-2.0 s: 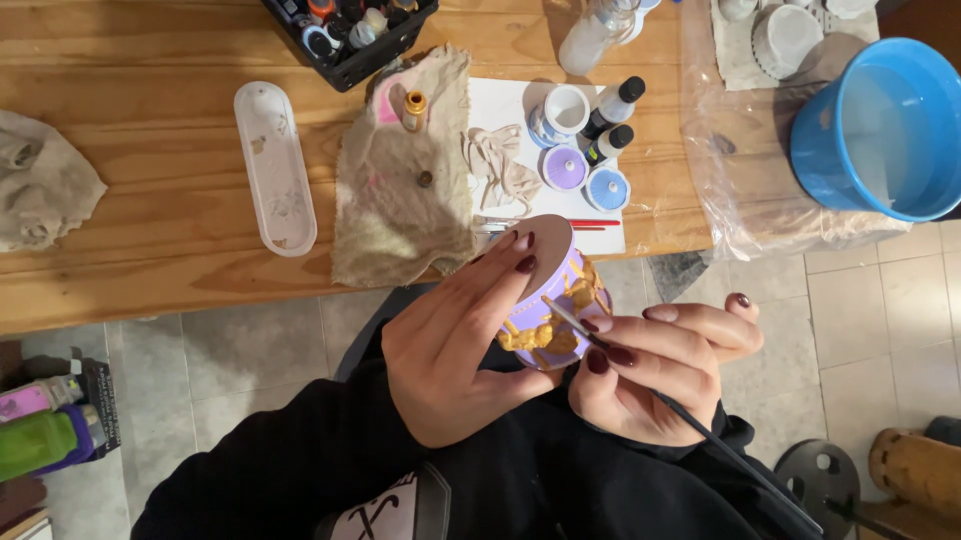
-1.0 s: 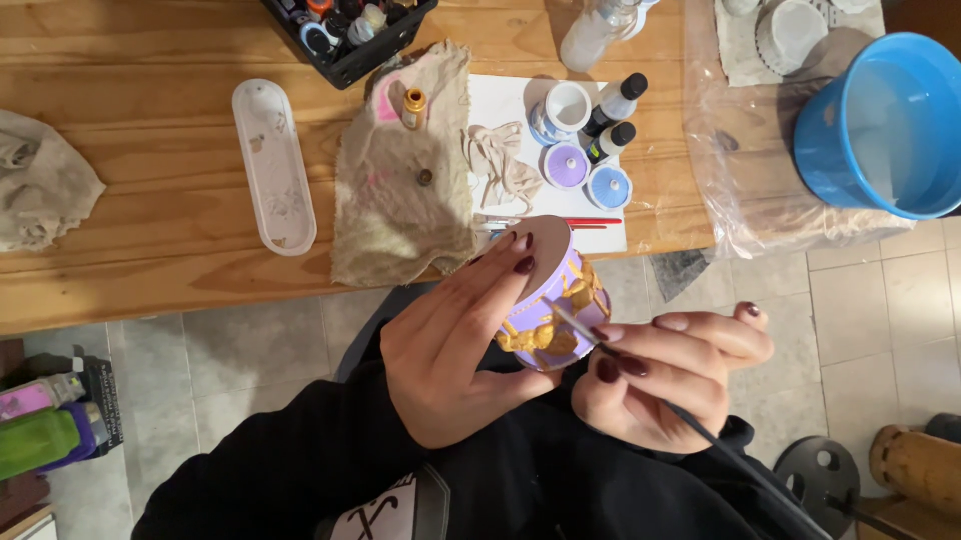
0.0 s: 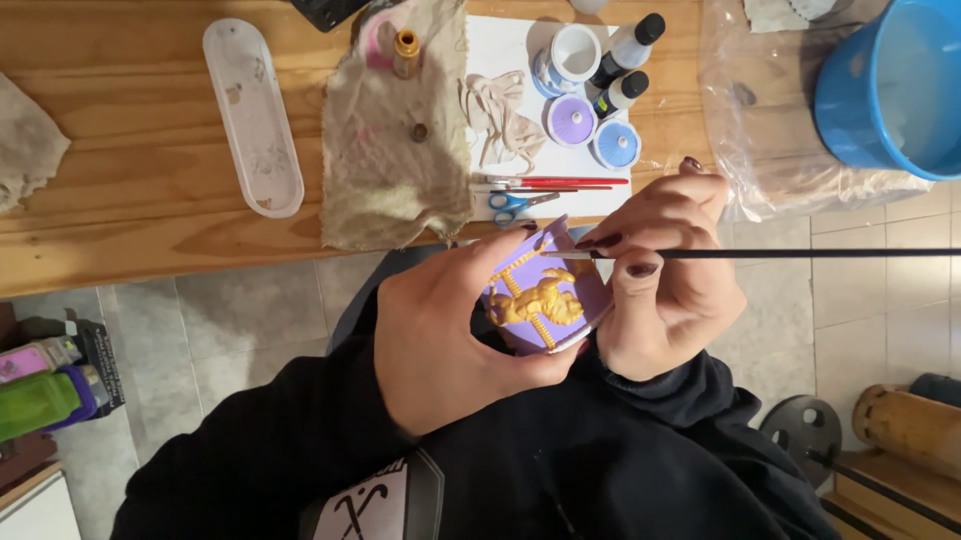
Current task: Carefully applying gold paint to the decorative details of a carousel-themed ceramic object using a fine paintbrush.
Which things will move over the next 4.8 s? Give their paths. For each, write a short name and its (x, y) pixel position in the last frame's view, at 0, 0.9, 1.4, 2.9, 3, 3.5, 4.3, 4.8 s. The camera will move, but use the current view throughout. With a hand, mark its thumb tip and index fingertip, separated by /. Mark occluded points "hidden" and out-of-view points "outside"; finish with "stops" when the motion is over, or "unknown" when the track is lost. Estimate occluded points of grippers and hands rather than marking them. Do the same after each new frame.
purple and gold ceramic carousel jar: (545, 293) (537, 287) (540, 286) (539, 284) (541, 284) (552, 276) (566, 269) (566, 266)
fine black-handled paintbrush: (751, 253) (733, 233) (737, 231) (741, 221) (745, 226) (779, 253) (774, 299) (777, 288)
left hand: (578, 335)/(529, 226) (570, 330)/(523, 224) (570, 329)/(523, 227) (571, 327)/(526, 222) (568, 330)/(527, 226) (568, 324)/(531, 229) (572, 337)/(538, 253) (573, 327)/(537, 245)
right hand: (626, 252)/(615, 246) (608, 227)/(598, 235) (626, 233)/(611, 236) (631, 224)/(613, 233) (634, 223)/(611, 240) (703, 246)/(679, 234) (688, 302)/(684, 275) (682, 289)/(682, 264)

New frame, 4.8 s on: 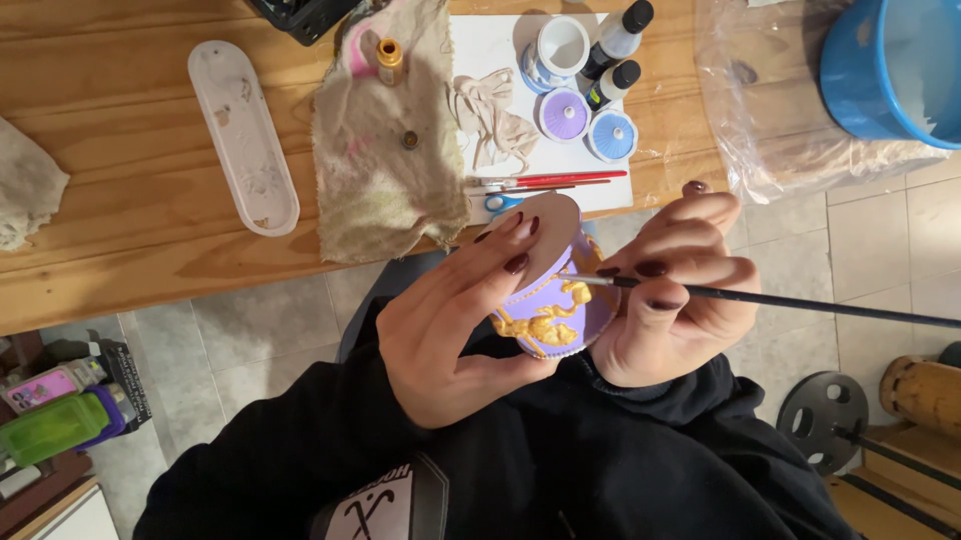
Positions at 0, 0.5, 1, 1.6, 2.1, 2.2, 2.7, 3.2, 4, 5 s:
purple and gold ceramic carousel jar: (548, 278) (552, 280) (559, 286) (558, 285) (557, 282) (559, 285) (559, 285) (571, 293) stops
fine black-handled paintbrush: (758, 299) (696, 419) (685, 418) (678, 414) (671, 415) (669, 416) (700, 422) (667, 432) (672, 425) (680, 421)
left hand: (560, 338)/(514, 259) (560, 349)/(517, 264) (567, 362)/(517, 268) (570, 353)/(516, 266) (569, 352)/(517, 266) (569, 354)/(516, 268) (562, 365)/(513, 273) (569, 378)/(520, 283) (573, 375)/(525, 282) (564, 377)/(525, 281)
right hand: (657, 304)/(664, 272) (635, 388)/(652, 350) (635, 396)/(647, 356) (620, 393)/(623, 349) (613, 399)/(620, 356) (623, 410)/(627, 362) (656, 401)/(659, 365) (634, 437)/(637, 389) (643, 427)/(641, 383) (642, 428)/(648, 382)

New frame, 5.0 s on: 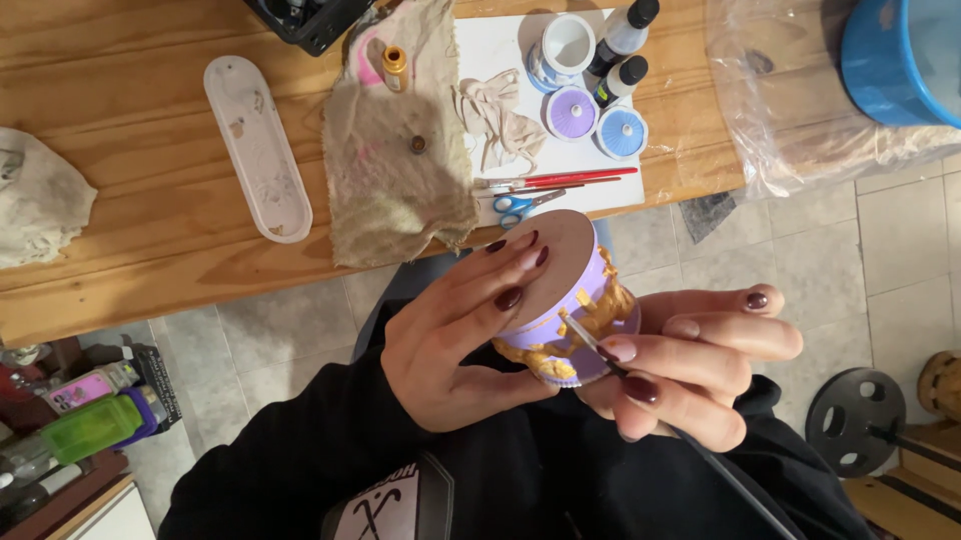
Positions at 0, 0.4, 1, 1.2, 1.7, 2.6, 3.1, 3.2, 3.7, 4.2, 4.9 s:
purple and gold ceramic carousel jar: (566, 299) (568, 299) (568, 301) (568, 301) (564, 303) (376, 264) (391, 261) (392, 258) (411, 282) (481, 359) (484, 376)
fine black-handled paintbrush: (677, 430) (692, 428) (708, 426) (713, 426) (736, 423) (479, 145) (454, 169) (451, 167) (601, 110) (751, 289) (736, 320)
left hand: (563, 384)/(513, 292) (571, 385)/(515, 293) (569, 386)/(519, 292) (568, 383)/(518, 289) (551, 395)/(525, 287) (360, 279)/(348, 240) (384, 274)/(374, 234) (383, 274)/(375, 230) (386, 315)/(408, 226) (485, 430)/(505, 302) (490, 451)/(511, 322)
right hand: (637, 438)/(646, 390) (643, 432)/(654, 389) (662, 424)/(672, 381) (664, 426)/(671, 380) (689, 416)/(692, 372) (469, 164)/(459, 152) (447, 180)/(439, 173) (448, 177)/(438, 170) (534, 175)/(554, 159) (605, 316)/(639, 298) (605, 329)/(639, 318)

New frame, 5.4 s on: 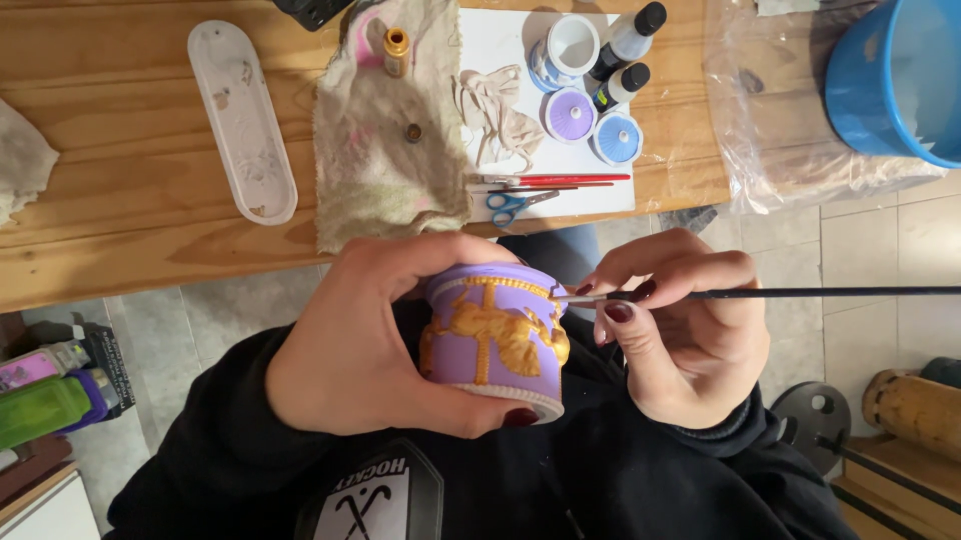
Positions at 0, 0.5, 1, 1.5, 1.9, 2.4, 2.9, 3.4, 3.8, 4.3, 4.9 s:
purple and gold ceramic carousel jar: (495, 341) (494, 337) (495, 334) (495, 331) (497, 325) (498, 321) (497, 315) (497, 314) (495, 312) (494, 310) (493, 304)
left hand: (501, 415)/(523, 284) (499, 414)/(524, 280) (492, 408)/(524, 277) (486, 406)/(521, 276) (487, 401)/(523, 269) (485, 393)/(514, 259) (485, 389)/(506, 252) (480, 382)/(503, 246) (477, 375)/(499, 240) (470, 373)/(490, 234) (471, 348)/(488, 223)
right hand: (614, 301)/(651, 292) (610, 301)/(645, 285) (611, 299)/(646, 283) (610, 299)/(642, 282) (615, 299)/(650, 283) (617, 293)/(659, 283) (613, 296)/(656, 282) (611, 297)/(654, 284) (612, 294)/(655, 280) (612, 294)/(654, 280) (623, 292)/(671, 279)

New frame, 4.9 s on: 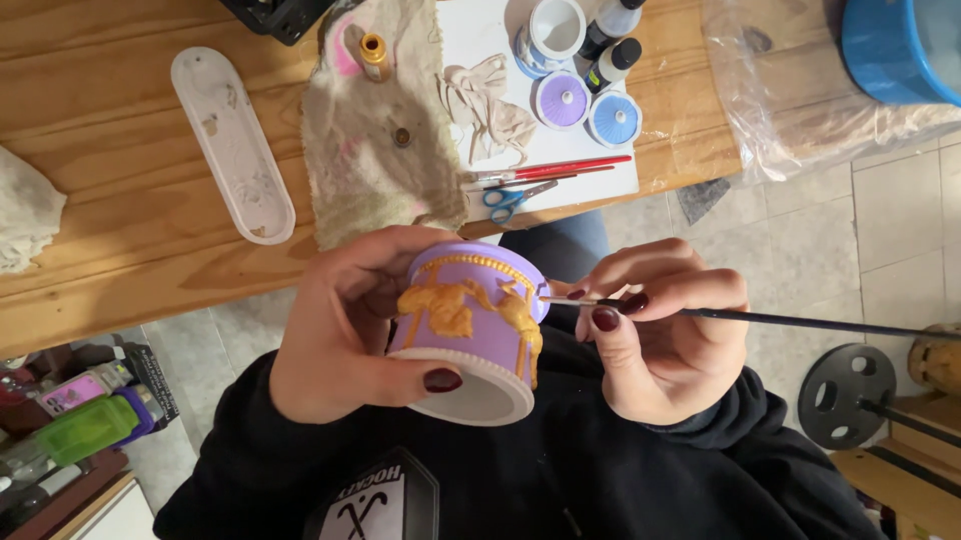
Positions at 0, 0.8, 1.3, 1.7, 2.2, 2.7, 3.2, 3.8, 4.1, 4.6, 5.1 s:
purple and gold ceramic carousel jar: (467, 332) (473, 330) (469, 327) (466, 323) (455, 313) (334, 280) (340, 268) (341, 274) (357, 289) (453, 352) (450, 354)
fine black-handled paintbrush: (749, 316) (755, 325) (753, 322) (752, 320) (763, 283) (492, 116) (436, 130) (426, 137) (510, 121) (735, 299) (716, 240)
left hand: (445, 381)/(460, 246) (447, 377)/(461, 243) (445, 375)/(454, 237) (442, 370)/(454, 237) (431, 352)/(441, 229) (273, 277)/(306, 227) (299, 265)/(315, 231) (298, 266)/(323, 234) (313, 288)/(345, 227) (426, 369)/(459, 273) (419, 367)/(449, 257)
right hand: (598, 312)/(647, 297) (594, 307)/(643, 293) (590, 308)/(641, 294) (591, 306)/(638, 292) (625, 282)/(670, 267) (464, 140)/(462, 133) (421, 148)/(424, 139) (413, 152)/(421, 143) (502, 138)/(497, 122) (623, 322)/(628, 313) (706, 271)/(692, 253)

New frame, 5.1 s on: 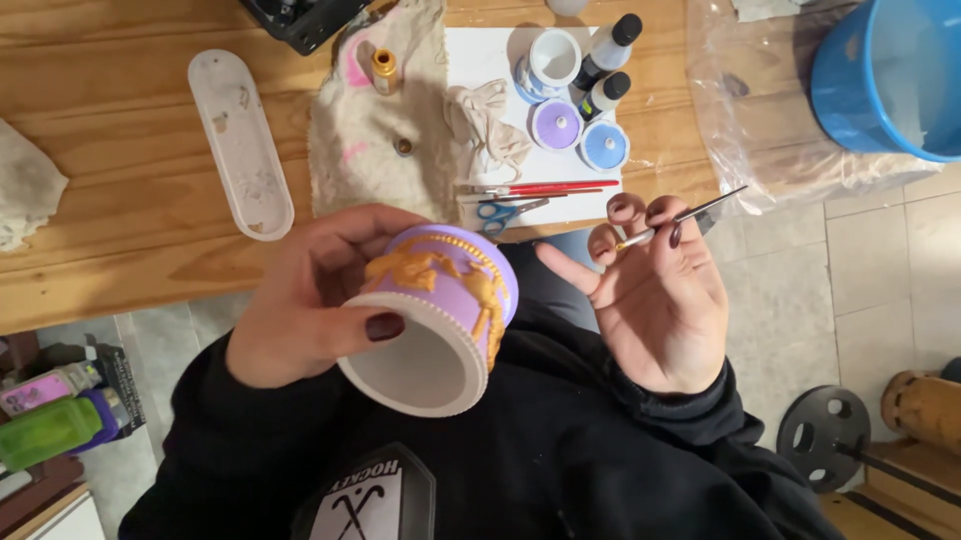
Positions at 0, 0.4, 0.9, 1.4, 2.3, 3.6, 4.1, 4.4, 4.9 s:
purple and gold ceramic carousel jar: (429, 320) (425, 328) (439, 328) (309, 310) (399, 317) (448, 325) (446, 331) stops
fine black-handled paintbrush: (680, 216) (682, 209) (741, 228) (441, 117) (668, 144) (712, 304) stops
left hand: (399, 326)/(433, 230) (389, 338)/(428, 239) (408, 346)/(448, 243) (244, 332)/(291, 226) (364, 329)/(396, 235) (426, 342)/(448, 241) (425, 345)/(448, 244) stops
right hand: (671, 245)/(659, 228) (698, 226)/(668, 218) (679, 253)/(672, 243) (475, 164)/(477, 125) (608, 182)/(610, 171) (577, 313)/(594, 291) (571, 317)/(593, 295) (571, 315)/(593, 294) (563, 311)/(584, 290)

